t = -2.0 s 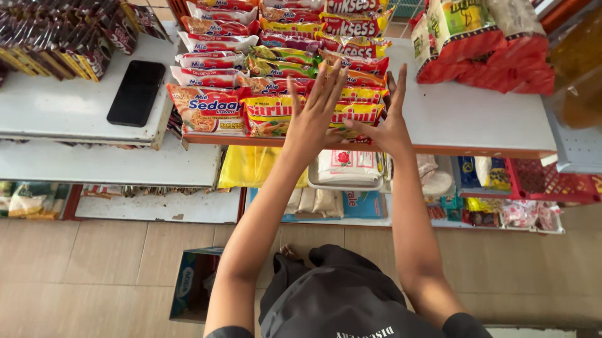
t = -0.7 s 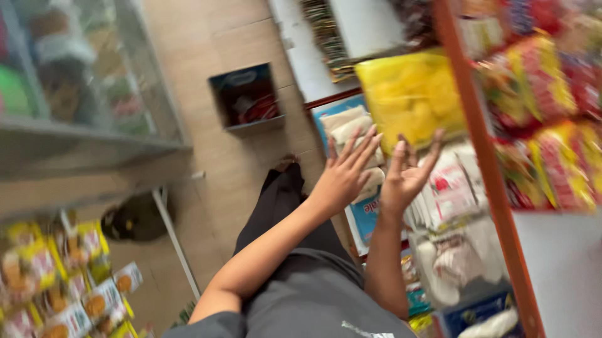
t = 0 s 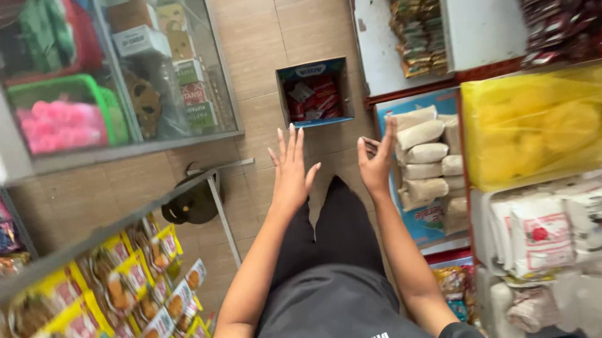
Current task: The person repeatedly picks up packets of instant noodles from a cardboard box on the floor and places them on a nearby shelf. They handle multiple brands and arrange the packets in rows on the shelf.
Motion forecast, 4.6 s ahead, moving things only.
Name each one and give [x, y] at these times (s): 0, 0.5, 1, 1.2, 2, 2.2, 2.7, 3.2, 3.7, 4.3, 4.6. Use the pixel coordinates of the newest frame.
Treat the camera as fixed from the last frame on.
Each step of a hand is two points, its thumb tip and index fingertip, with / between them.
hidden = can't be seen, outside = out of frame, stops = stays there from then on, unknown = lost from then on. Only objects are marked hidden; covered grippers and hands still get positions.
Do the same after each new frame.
blue and brown Aqua cardboard box: [313, 93] [313, 93] [336, 90] [337, 86] [344, 80] [345, 80] [342, 81] [342, 83] [341, 84] [327, 87] [329, 85]
pile of assorted noodle packets: [313, 98] [313, 98] [327, 96] [326, 106] [320, 115] [317, 116] [312, 114] [306, 111] [309, 116] [319, 98] [323, 94]
left hand: [320, 166]/[299, 131] [310, 111]/[305, 93] [307, 104]/[306, 79] [309, 104]/[306, 80] [314, 95]/[310, 75] [314, 94]/[310, 75] [313, 95]/[310, 76] [314, 96]/[311, 78] [314, 98]/[311, 79] [312, 100]/[304, 83] [305, 105]/[285, 98]
right hand: [361, 142]/[393, 118] [337, 112]/[345, 98] [335, 103]/[345, 92] [331, 97]/[339, 91] [327, 92]/[335, 89] [320, 95]/[328, 88] [315, 99]/[323, 83] [308, 98]/[310, 81] [316, 92]/[313, 86] [333, 96]/[335, 90] [351, 102]/[361, 92]

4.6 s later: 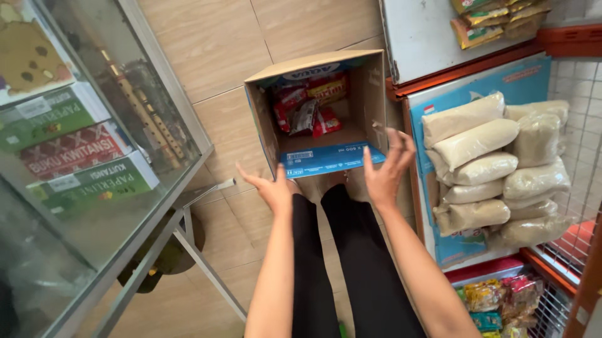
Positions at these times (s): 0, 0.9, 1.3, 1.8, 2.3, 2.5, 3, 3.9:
blue and brown Aqua cardboard box: [317, 115] [266, 234] [75, 293] hidden hidden hidden hidden hidden
pile of assorted noodle packets: [309, 106] [259, 274] outside outside hidden hidden hidden hidden
left hand: [281, 165]/[241, 160] outside/[177, 316] outside outside unknown
right hand: [368, 151]/[386, 130] [355, 274]/[353, 276] [283, 322]/[281, 318] unknown

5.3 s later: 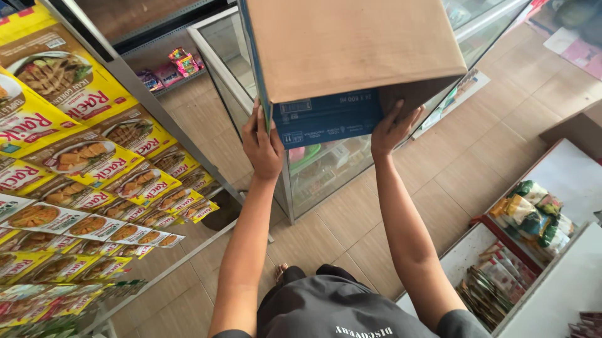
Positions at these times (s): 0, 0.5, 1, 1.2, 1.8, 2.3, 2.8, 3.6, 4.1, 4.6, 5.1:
blue and brown Aqua cardboard box: [353, 70] [344, 81] [345, 84] [347, 79] [325, 40] outside outside outside outside outside outside
pile of assorted noodle packets: hidden [323, 92] [322, 83] [321, 75] [285, 32] hidden hidden hidden hidden hidden outside
left hand: [274, 127]/[261, 112] [270, 130]/[256, 115] [270, 120]/[254, 102] [265, 118]/[247, 97] [261, 76]/[229, 44] [304, 80]/[281, 56] [362, 50]/[333, 40] [400, 53]/[374, 56] [431, 25]/[407, 25] outside outside
right hand: [398, 107]/[415, 103] [398, 108]/[410, 101] [325, 164]/[329, 128] [336, 142]/[319, 118] [340, 105]/[326, 88] [400, 4]/outside [447, 0]/outside outside outside outside outside

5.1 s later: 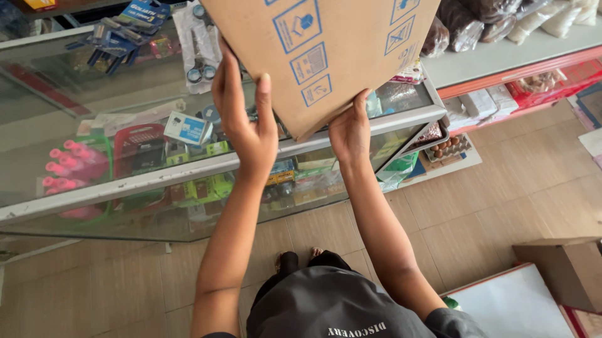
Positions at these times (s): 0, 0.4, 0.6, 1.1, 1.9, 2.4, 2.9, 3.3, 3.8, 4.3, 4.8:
blue and brown Aqua cardboard box: [320, 54] [338, 54] [329, 48] [310, 46] [242, 35] [120, 62] [121, 96] [84, 113] [66, 97] [95, 106] [24, 131]
red instant noodle packet: hidden hidden hidden hidden hidden hidden [135, 103] [97, 111] [61, 137] [242, 150] [263, 142]
pile of assorted noodle packets: [406, 73] [388, 84] [379, 83] [360, 73] stops
left hand: [266, 82]/[232, 52] [283, 72]/[256, 36] [302, 79]/[281, 40] [301, 109]/[252, 76] [282, 122]/[237, 99] [235, 149]/[174, 140] [162, 174]/[105, 172] [105, 203]/[35, 195] [88, 200]/[20, 192] [83, 177]/[44, 168] [41, 184]/outside
right hand: [367, 92]/[353, 74] [375, 87]/[363, 69] [366, 85]/[355, 69] [355, 74]/[341, 59] [351, 53]/[338, 38] [224, 104]/[227, 100] [158, 173]/[150, 166] [137, 154]/[114, 144] [120, 162]/[83, 149] [282, 154]/[275, 149] [295, 143]/[293, 140]

